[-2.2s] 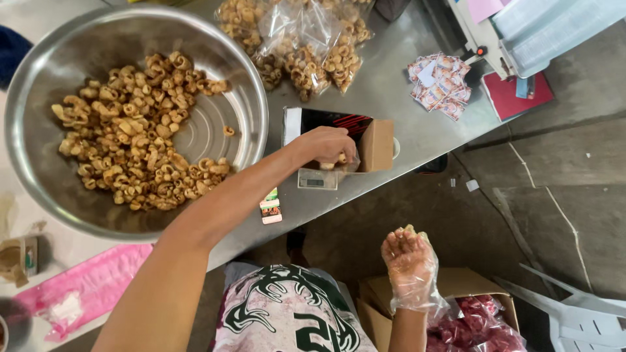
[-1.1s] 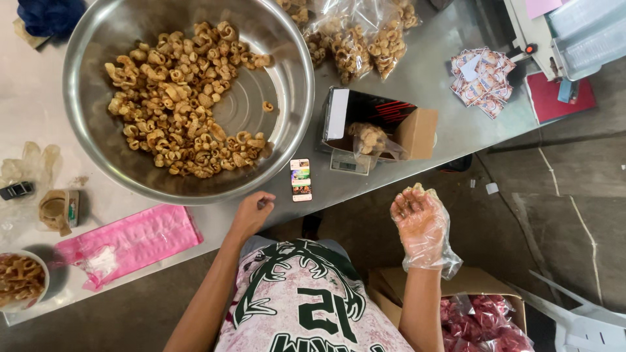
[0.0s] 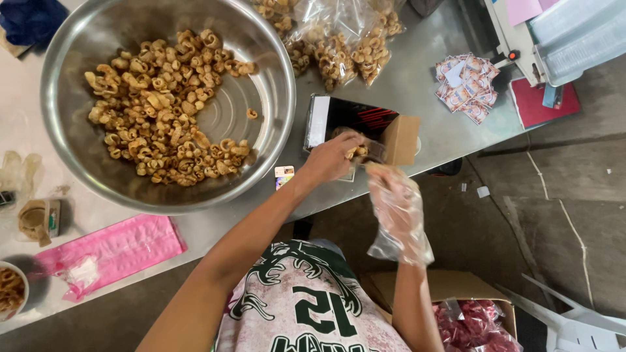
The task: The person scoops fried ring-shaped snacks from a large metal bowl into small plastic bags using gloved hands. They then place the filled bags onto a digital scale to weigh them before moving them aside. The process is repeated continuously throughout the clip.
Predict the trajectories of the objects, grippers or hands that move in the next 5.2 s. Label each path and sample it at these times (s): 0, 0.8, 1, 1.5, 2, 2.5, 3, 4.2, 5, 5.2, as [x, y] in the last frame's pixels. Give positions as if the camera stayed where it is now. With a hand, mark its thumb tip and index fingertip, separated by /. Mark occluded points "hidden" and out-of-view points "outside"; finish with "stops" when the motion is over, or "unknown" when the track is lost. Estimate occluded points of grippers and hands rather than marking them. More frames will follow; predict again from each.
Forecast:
clear plastic snack bag: [358, 150] [348, 151] [345, 151] [348, 146] [342, 146] [376, 115] [412, 82] outside stops
pink pack of plastic bags: [111, 255] [111, 255] [111, 255] [111, 255] [111, 255] [111, 255] [111, 255] [111, 255] [146, 240] [147, 240]
left hand: [350, 162]/[363, 139] [337, 177]/[355, 140] [337, 179]/[355, 140] [340, 182]/[356, 148] [333, 176]/[352, 143] [353, 153]/[356, 144] [459, 22]/[451, 22] [159, 250]/[156, 252] [126, 265]/[113, 264] [127, 264]/[115, 265]
right hand: [372, 180]/[370, 172] [361, 186]/[360, 179] [358, 176]/[355, 168] [342, 174]/[343, 165] [331, 156]/[334, 138] [362, 161]/[359, 117] [438, 253]/[437, 244] [327, 205]/[328, 189] [322, 232]/[324, 218] [323, 227]/[328, 215]

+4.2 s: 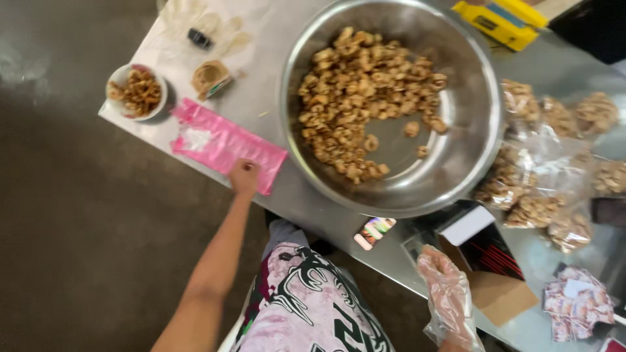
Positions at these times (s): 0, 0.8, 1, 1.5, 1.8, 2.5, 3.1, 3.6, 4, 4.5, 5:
clear plastic snack bag: hidden hidden hidden hidden hidden hidden hidden hidden hidden [290, 151] [275, 144]
pink pack of plastic bags: [227, 145] [251, 147] [251, 147] [259, 153] [266, 158] [258, 156] [231, 139] [209, 132] stops
bunch of empty clear bags: hidden hidden hidden hidden hidden [222, 154] [189, 100] [190, 88] [264, 139] [268, 141] [254, 154]
left hand: [256, 163]/[253, 162] [214, 145]/[207, 135] [216, 145]/[208, 137] [221, 142]/[218, 141] [227, 149]/[223, 148] [216, 144]/[214, 143] [187, 108]/[177, 108] [190, 94]/[176, 90] [230, 132]/[223, 125] [301, 160]/[294, 153] [276, 151]/[271, 143]
right hand: [423, 267]/[428, 256] [385, 275]/[392, 265] [389, 273]/[396, 266] [380, 269]/[387, 261] [372, 250]/[379, 243] [365, 236]/[370, 231] [366, 241]/[373, 233] [368, 243]/[375, 237] [371, 249]/[377, 245] [371, 260]/[377, 256] [422, 186]/[417, 184]

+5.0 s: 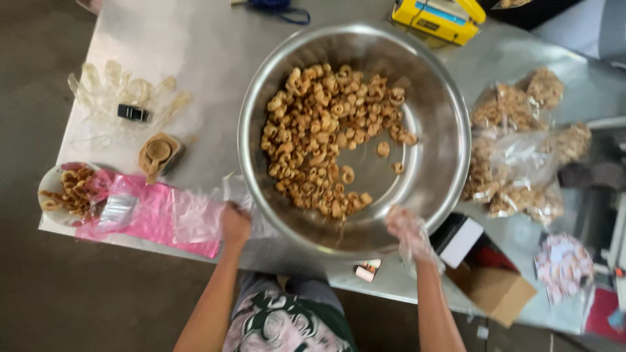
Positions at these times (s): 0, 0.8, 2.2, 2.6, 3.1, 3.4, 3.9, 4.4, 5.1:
clear plastic snack bag: [240, 203] [206, 233] [325, 189] [353, 184] [378, 207] [375, 209] [373, 200] [356, 196] [315, 201]
handful of fried ring snacks: hidden hidden [406, 200] [432, 207] [438, 206] [438, 207] [398, 197] hidden hidden
left hand: [242, 210]/[235, 204] [201, 234]/[187, 228] [319, 186]/[321, 182] [349, 193]/[364, 185] [378, 215]/[382, 187] [365, 218]/[380, 182] [361, 217]/[364, 171] [342, 215]/[341, 165] [310, 241]/[287, 185]
right hand: [398, 217]/[392, 211] [340, 118]/[340, 124] [447, 209]/[419, 181] [480, 215]/[450, 185] [490, 221]/[456, 184] [478, 221]/[457, 183] [418, 198]/[410, 176] [406, 189]/[405, 174] [312, 194]/[305, 197]

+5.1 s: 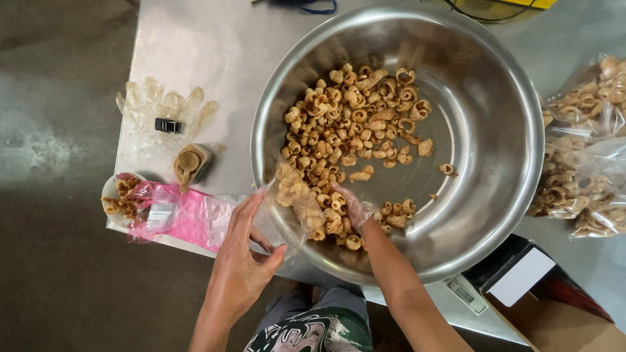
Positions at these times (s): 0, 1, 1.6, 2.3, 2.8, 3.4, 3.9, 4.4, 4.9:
clear plastic snack bag: [291, 207] [326, 203] [334, 186] [297, 207] [291, 215] [302, 221] [336, 215] [346, 204] [405, 251]
handful of fried ring snacks: [335, 210] [388, 207] hidden hidden hidden hidden hidden hidden hidden
handful of fried ring snacks: hidden hidden hidden [342, 169] [326, 170] [390, 152] [395, 205] [433, 224] outside
left hand: [284, 251]/[260, 190] [318, 233]/[317, 168] [317, 219]/[316, 153] [280, 249]/[273, 181] [276, 262]/[263, 186] [290, 247]/[277, 176] [328, 239]/[326, 169] [337, 233]/[338, 169] [386, 261]/[424, 216]
right hand: [333, 185]/[329, 187] [463, 215]/[425, 177] [385, 192]/[375, 143] [353, 149]/[345, 152] [341, 149]/[327, 147] [450, 144]/[395, 113] [491, 234]/[439, 155] [513, 225]/[471, 191] outside/[563, 346]

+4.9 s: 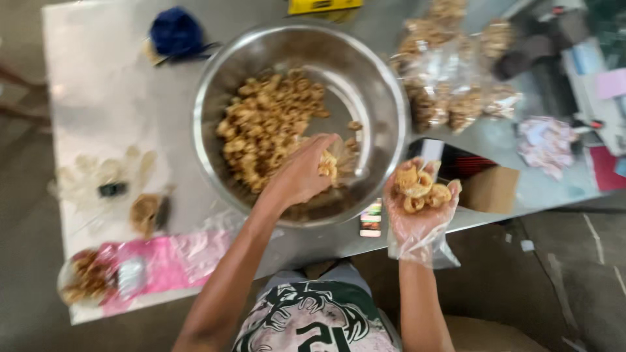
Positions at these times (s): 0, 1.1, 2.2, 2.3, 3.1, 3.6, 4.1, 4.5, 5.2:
clear plastic snack bag: [333, 163] [457, 202] [460, 180] [460, 180] [452, 195] [445, 201] [536, 157] [455, 126] [439, 133]
handful of fried ring snacks: [423, 188] [563, 271] [320, 162] [306, 157] hidden hidden hidden hidden hidden
left hand: [325, 176]/[332, 135] [455, 199]/[482, 203] [307, 230]/[305, 222] [310, 229]/[309, 222] [381, 222]/[383, 211] [434, 221]/[439, 190] [527, 135]/[518, 137] [454, 115]/[446, 105] [244, 233]/[239, 231]
right hand: [460, 180]/[435, 166] [592, 285]/[575, 264] [347, 153]/[333, 148] [347, 154]/[334, 148] [479, 214]/[462, 213] [452, 200]/[448, 193] [592, 272]/[604, 267] [555, 259]/[568, 253] [384, 188]/[382, 183]

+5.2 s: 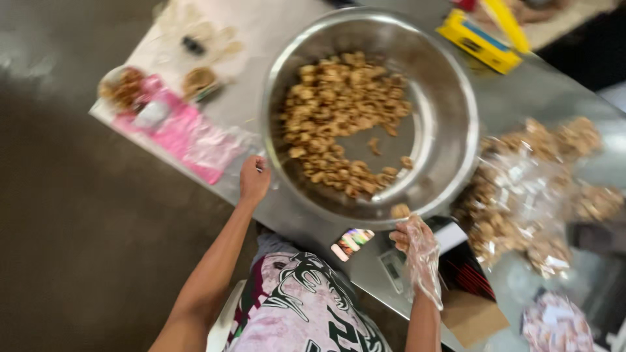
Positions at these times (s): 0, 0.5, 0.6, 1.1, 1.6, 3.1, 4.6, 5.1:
clear plastic snack bag: [245, 166] [254, 152] [255, 151] [239, 147] [240, 139] [250, 113] [317, 129] [343, 132]
left hand: [266, 167]/[263, 163] [277, 171]/[271, 163] [278, 174]/[273, 163] [244, 149]/[242, 142] [230, 144]/[225, 145] [249, 103]/[255, 101] [352, 136]/[356, 121] [351, 149]/[366, 122]
right hand: [410, 226]/[410, 221] [351, 218]/[353, 218] [352, 219]/[354, 224] [377, 187]/[378, 191] [418, 117]/[417, 120] [347, 113]/[329, 110] [457, 150]/[435, 115] [431, 155]/[428, 133]

